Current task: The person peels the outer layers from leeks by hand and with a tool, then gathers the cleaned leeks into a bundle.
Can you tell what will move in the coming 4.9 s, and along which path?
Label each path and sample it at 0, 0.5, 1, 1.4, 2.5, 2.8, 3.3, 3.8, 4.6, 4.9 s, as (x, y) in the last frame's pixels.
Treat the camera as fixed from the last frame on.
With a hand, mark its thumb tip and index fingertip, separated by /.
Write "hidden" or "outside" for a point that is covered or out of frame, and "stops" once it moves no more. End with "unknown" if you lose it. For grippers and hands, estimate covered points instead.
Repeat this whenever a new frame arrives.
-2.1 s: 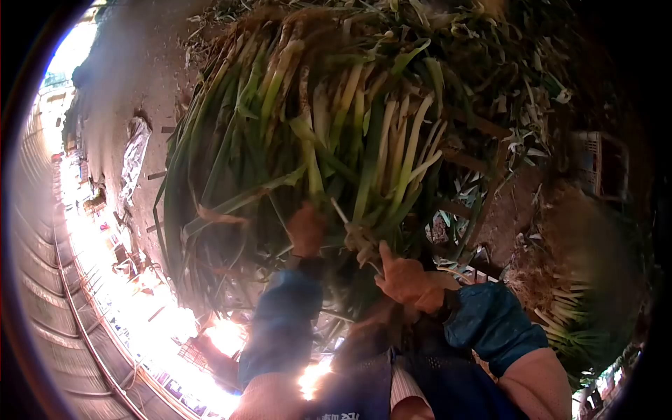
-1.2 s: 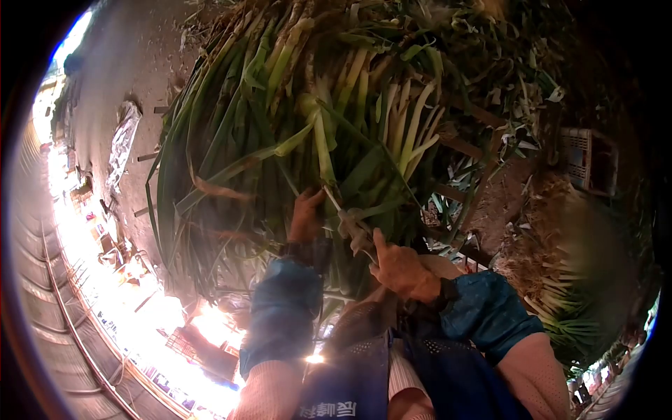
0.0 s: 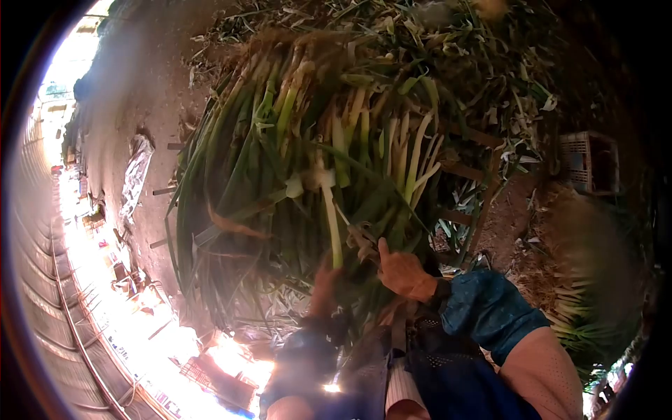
cloth-wrapped air nozzle peeling tool: (361, 239) (352, 180) (400, 198) (396, 181) (380, 195) (348, 211) (383, 213) (360, 194) (352, 194) (397, 181)
leek: (332, 220) (335, 220) (367, 146) (376, 196) (415, 161) stops
leek: hidden hidden hidden (265, 110) (260, 107) (303, 136) (340, 152) (335, 157) (328, 169) (375, 167)
left hand: (342, 269)/(339, 248) (342, 273)/(336, 253) (352, 195)/(354, 179) (365, 255)/(360, 239) (267, 164)/(268, 164) (326, 228)/(326, 226) (352, 203)/(341, 202) (339, 213)/(343, 216) (343, 233)/(345, 230) (371, 215)/(365, 209)
right hand: (381, 271)/(386, 240) (358, 204)/(365, 176) (404, 235)/(421, 206) (401, 212)/(411, 190) (388, 231)/(399, 203) (370, 244)/(374, 212) (396, 246)/(406, 217) (374, 233)/(383, 204) (370, 228)/(377, 197) (408, 215)/(417, 190)

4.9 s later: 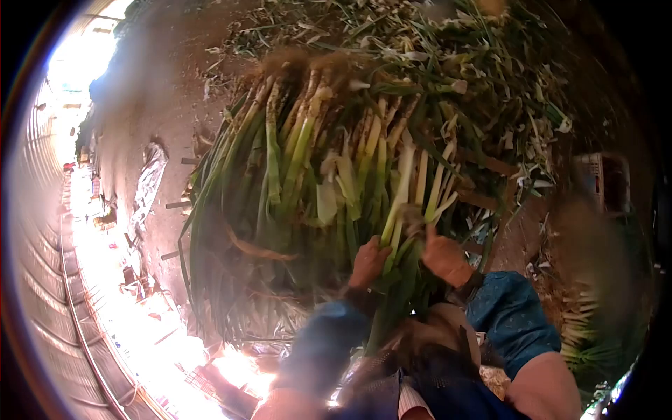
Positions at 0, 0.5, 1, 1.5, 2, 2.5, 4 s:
cloth-wrapped air nozzle peeling tool: (413, 218) (409, 238) (371, 279) (353, 237) (362, 218) (387, 295) (387, 200)
leek: (273, 163) (285, 150) (328, 209) (326, 218) (339, 237) (348, 224) (350, 213)
left hand: (386, 251)/(380, 244) (299, 184)/(283, 179) (358, 261)/(339, 255) (352, 268)/(338, 263) (359, 288)/(346, 275) (352, 278)/(358, 273) (361, 252)/(349, 240)
right hand: (422, 253)/(433, 228) (416, 274)/(428, 248) (390, 310)/(397, 279) (370, 268)/(376, 237) (376, 244)/(385, 216) (407, 326)/(415, 292) (396, 233)/(406, 206)

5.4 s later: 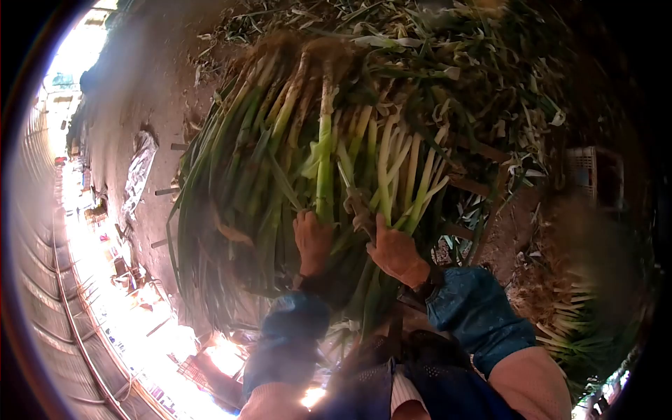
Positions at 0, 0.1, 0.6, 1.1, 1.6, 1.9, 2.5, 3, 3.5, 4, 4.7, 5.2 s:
cloth-wrapped air nozzle peeling tool: (358, 208) (359, 219) (356, 189) (350, 159) (337, 147) (369, 165) (366, 223) (343, 265) (363, 256) (368, 248) (362, 202) (352, 210)
leek: (324, 152) (322, 159) (328, 162) (326, 173) (328, 184) (369, 194) (384, 174) stops
leek: hidden hidden hidden hidden hidden hidden (292, 173) (309, 180) (333, 203) (337, 209) (335, 203) (335, 229)
left hand: (326, 223)/(316, 217) (329, 226)/(316, 216) (342, 250)/(327, 234) (331, 260)/(318, 238) (330, 272)/(318, 248) (359, 263)/(354, 245) (299, 214)/(283, 208) (310, 239)/(294, 228) (348, 254)/(343, 250) (339, 244)/(349, 249) (337, 242)/(326, 236) (339, 270)/(337, 263)
right hand: (369, 247)/(381, 215) (371, 256)/(383, 223) (372, 227)/(382, 195) (363, 189)/(373, 157) (357, 181)/(363, 148) (379, 202)/(391, 171) (374, 262)/(388, 233) (361, 299)/(367, 265) (379, 290)/(389, 258) (383, 280)/(391, 251) (372, 235)/(382, 206) (366, 244)/(373, 217)

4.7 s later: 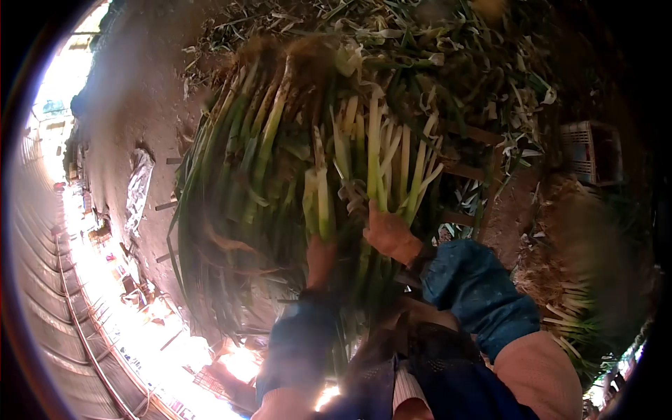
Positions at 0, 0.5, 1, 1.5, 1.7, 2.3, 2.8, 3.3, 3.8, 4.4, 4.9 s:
cloth-wrapped air nozzle peeling tool: (353, 197) (343, 206) (328, 196) (352, 198) (376, 181) (357, 217) (362, 249) (357, 257) (373, 223) (352, 196) (357, 224)
leek: (323, 202) (325, 227) (325, 229) (333, 208) (346, 187) (358, 168) stops
leek: (271, 128) (271, 128) (271, 128) (271, 128) (271, 128) (276, 145) (321, 170) (322, 175) (320, 166) (324, 185) (333, 215)
left hand: (333, 240)/(322, 235) (338, 268)/(335, 260) (338, 271)/(339, 260) (353, 255)/(351, 246) (355, 227)/(347, 220) (268, 202)/(267, 201) (332, 234)/(321, 229) (328, 235)/(329, 229) (337, 236)/(328, 223) (326, 236)/(318, 232) (346, 277)/(334, 272)
right hand: (366, 230)/(374, 200) (360, 239)/(366, 212) (352, 217)/(352, 199) (367, 225)/(378, 199) (387, 214)/(400, 190) (369, 256)/(381, 223) (378, 281)/(387, 248) (377, 289)/(384, 253) (383, 259)/(395, 227) (368, 226)/(374, 200) (375, 250)/(381, 224)

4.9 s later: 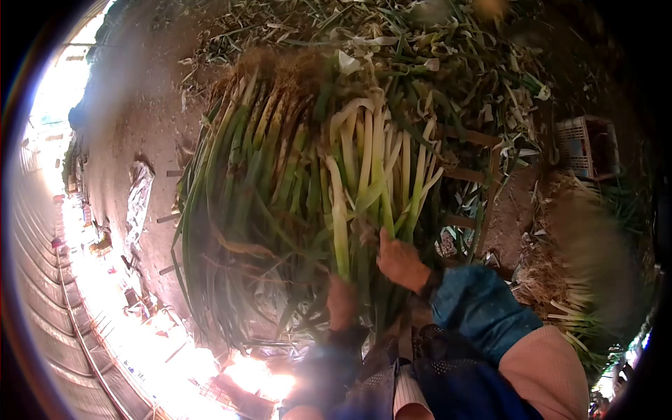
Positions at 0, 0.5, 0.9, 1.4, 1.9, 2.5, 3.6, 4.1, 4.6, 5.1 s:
cloth-wrapped air nozzle peeling tool: (362, 231) (364, 234) (373, 231) (386, 210) (383, 218) (372, 234) (359, 264) (353, 244) (342, 204) (381, 182)
leek: (339, 223) (342, 229) (339, 180) (353, 205) (353, 205) (353, 205) (353, 205) (353, 205) (353, 205) hidden
leek: hidden hidden hidden hidden (254, 151) (314, 183) (317, 189) (321, 211) (324, 219) (358, 209)
left hand: (353, 283)/(340, 280) (356, 287)/(340, 279) (348, 234)/(337, 231) (319, 229)/(305, 219) (260, 213)/(253, 205) (343, 263)/(332, 253) (340, 245)/(327, 246) (349, 278)/(345, 271) (352, 284)/(354, 277) (369, 283)/(365, 275)
right hand: (381, 256)/(386, 230) (382, 260)/(388, 234) (392, 266)/(401, 234) (402, 237)/(410, 209) (394, 254)/(406, 226) (393, 265)/(397, 234) (381, 296)/(385, 268) (375, 272)/(379, 242) (363, 229)/(364, 201) (394, 213)/(403, 184)

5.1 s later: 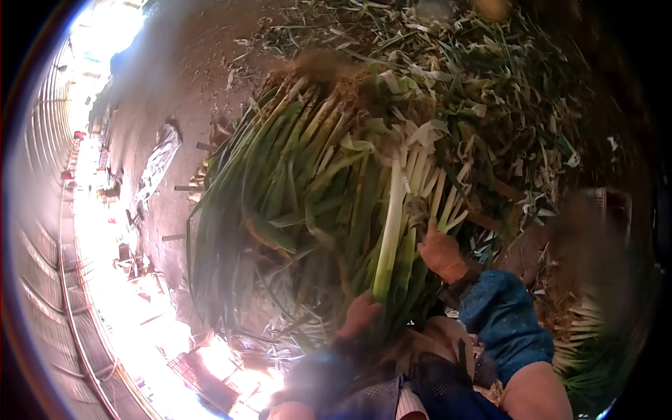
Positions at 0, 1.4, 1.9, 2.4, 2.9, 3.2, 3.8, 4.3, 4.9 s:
cloth-wrapped air nozzle peeling tool: (416, 211) (386, 293) (396, 287) (382, 266) (373, 238) (374, 239) (410, 231) (416, 260) (374, 278)
leek: (392, 231) (410, 223) (410, 223) (410, 223) (410, 223) (410, 223) hidden hidden hidden
leek: hidden (356, 227) (359, 224) (357, 225) (349, 248) (350, 250) (394, 232) (364, 223) (364, 223)
pair of leeks: hidden hidden hidden hidden hidden (265, 127) (265, 127) (253, 141) (342, 220)
left hand: (379, 303)/(376, 294) (353, 285)/(361, 279) (362, 269)/(358, 263) (357, 274)/(350, 274) (346, 308)/(343, 302) (353, 313)/(348, 306) (385, 294)/(380, 285) (237, 207)/(216, 197) (368, 302)/(350, 292)
right hand: (421, 243)/(435, 218) (402, 323)/(411, 293) (407, 321)/(419, 291) (391, 301)/(403, 272) (387, 272)/(392, 255) (386, 270)/(396, 243) (415, 260)/(429, 232) (416, 288)/(433, 260) (386, 310)/(397, 279)

